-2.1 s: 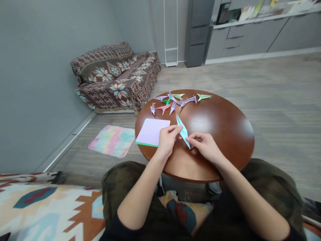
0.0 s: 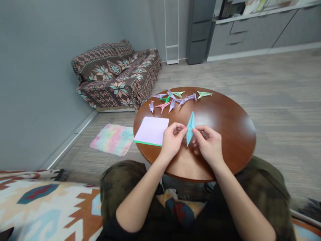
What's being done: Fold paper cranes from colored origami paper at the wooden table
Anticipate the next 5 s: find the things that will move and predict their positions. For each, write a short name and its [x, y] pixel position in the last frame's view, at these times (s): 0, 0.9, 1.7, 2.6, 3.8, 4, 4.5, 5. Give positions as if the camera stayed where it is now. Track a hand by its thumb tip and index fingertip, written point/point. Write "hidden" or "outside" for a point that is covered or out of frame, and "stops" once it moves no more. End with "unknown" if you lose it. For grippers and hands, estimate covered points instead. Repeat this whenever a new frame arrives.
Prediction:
light blue origami paper: [190, 129] [190, 130] [189, 133] [189, 134] [189, 131] [187, 131] [188, 131] [186, 142]
left hand: [189, 129]/[186, 131] [190, 134]/[186, 139] [189, 130]/[188, 131] [191, 136]/[190, 134] [191, 133]/[185, 131] [186, 131]/[185, 132] [189, 130]/[183, 127] [190, 144]/[186, 143]
right hand: [192, 130]/[192, 133] [193, 133]/[192, 138] [189, 135]/[191, 133] [191, 133]/[190, 137] [188, 135]/[190, 135] [187, 135]/[189, 135] [184, 136]/[192, 133] [190, 144]/[192, 144]

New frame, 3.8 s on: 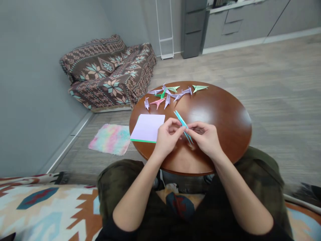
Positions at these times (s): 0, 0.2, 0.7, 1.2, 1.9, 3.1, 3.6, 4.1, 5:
light blue origami paper: [184, 127] [183, 127] [183, 126] [182, 137] [187, 134] [190, 140] [186, 137] stops
left hand: [186, 128]/[181, 127] [182, 127]/[180, 128] [184, 125]/[178, 122] [186, 139]/[182, 139] [196, 135]/[185, 133] [194, 134]/[187, 137] [192, 132]/[184, 133] [192, 131]/[186, 129] [193, 132]/[186, 128]
right hand: [183, 131]/[185, 131] [182, 131]/[185, 130] [180, 132]/[188, 128] [186, 139]/[188, 139] [186, 131]/[191, 126] [191, 128]/[193, 132] [187, 127]/[191, 131] [186, 129]/[189, 129] [185, 132]/[189, 129]

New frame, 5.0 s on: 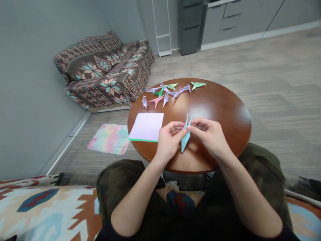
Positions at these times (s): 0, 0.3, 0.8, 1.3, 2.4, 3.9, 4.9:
left hand: [192, 130]/[185, 127] [193, 130]/[186, 128] [192, 136]/[189, 132] [192, 140]/[188, 139] [187, 133]/[189, 135] [188, 132]/[189, 133] [192, 139]/[191, 139]
right hand: [184, 131]/[188, 127] [185, 129]/[191, 128] [186, 133]/[190, 134] [190, 129]/[194, 135] [188, 132]/[193, 134] [190, 131]/[192, 131] [189, 134]/[192, 136]

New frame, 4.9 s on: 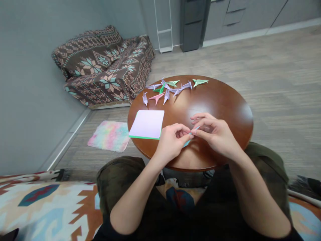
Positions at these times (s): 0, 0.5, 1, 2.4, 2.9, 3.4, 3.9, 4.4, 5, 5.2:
light blue origami paper: [190, 137] [191, 139] [192, 138] [189, 144] [194, 145] [194, 142] [192, 142] [193, 144] [186, 143] [186, 143]
left hand: [194, 136]/[192, 136] [195, 131]/[186, 130] [193, 125]/[188, 127] [194, 132]/[192, 135] [201, 138]/[192, 135] [201, 134]/[192, 134] [199, 135]/[185, 131] [203, 140]/[185, 132] [194, 138]/[185, 132] [195, 137]/[187, 131]
right hand: [190, 131]/[194, 133] [185, 137]/[190, 130] [186, 129]/[188, 127] [190, 135]/[193, 131] [192, 130]/[193, 132] [190, 130]/[193, 132] [191, 131]/[194, 134] [191, 132]/[196, 134] [190, 126]/[193, 129] [186, 130]/[190, 134]

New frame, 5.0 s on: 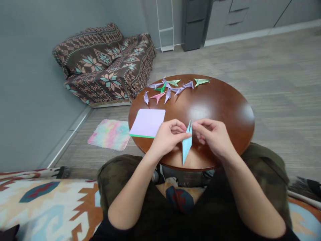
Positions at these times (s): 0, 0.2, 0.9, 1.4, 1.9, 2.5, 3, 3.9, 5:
light blue origami paper: [187, 142] [188, 142] [190, 139] [190, 131] [193, 132] [194, 131] [192, 132] stops
left hand: [196, 137]/[187, 131] [197, 137]/[188, 130] [198, 135]/[187, 130] [193, 129]/[189, 128] [191, 132]/[193, 125] [195, 137]/[192, 125] [197, 133]/[189, 130] [199, 128]/[189, 129] [192, 128]/[191, 127]
right hand: [192, 125]/[195, 129] [188, 129]/[191, 133] [201, 118]/[202, 122] [188, 131]/[192, 136] [196, 125]/[195, 123] [193, 133]/[194, 129] [192, 132]/[196, 132] [193, 131]/[197, 132] [190, 129]/[196, 128]

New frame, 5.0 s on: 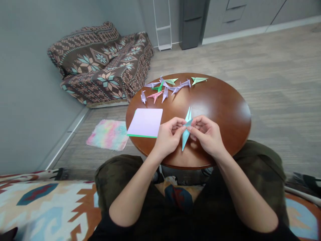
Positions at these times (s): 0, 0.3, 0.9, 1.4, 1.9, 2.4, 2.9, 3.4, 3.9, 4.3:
light blue origami paper: [187, 129] [188, 128] [188, 125] [187, 123] [190, 125] [191, 128] [183, 120] [186, 121] [193, 126] [190, 132]
left hand: [188, 127]/[188, 126] [190, 126]/[185, 124] [188, 123]/[184, 120] [191, 128]/[187, 123] [193, 129]/[188, 124] [189, 126]/[187, 123] [186, 122]/[178, 117] [183, 124]/[182, 117] [198, 132]/[197, 126] [195, 129]/[190, 125]
right hand: [185, 129]/[192, 127] [187, 128]/[193, 125] [188, 125]/[191, 126] [193, 126]/[190, 122] [189, 129]/[193, 126] [194, 127]/[195, 127] [186, 129]/[191, 120] [189, 128]/[191, 131] [195, 128]/[195, 130] [196, 127]/[196, 130]

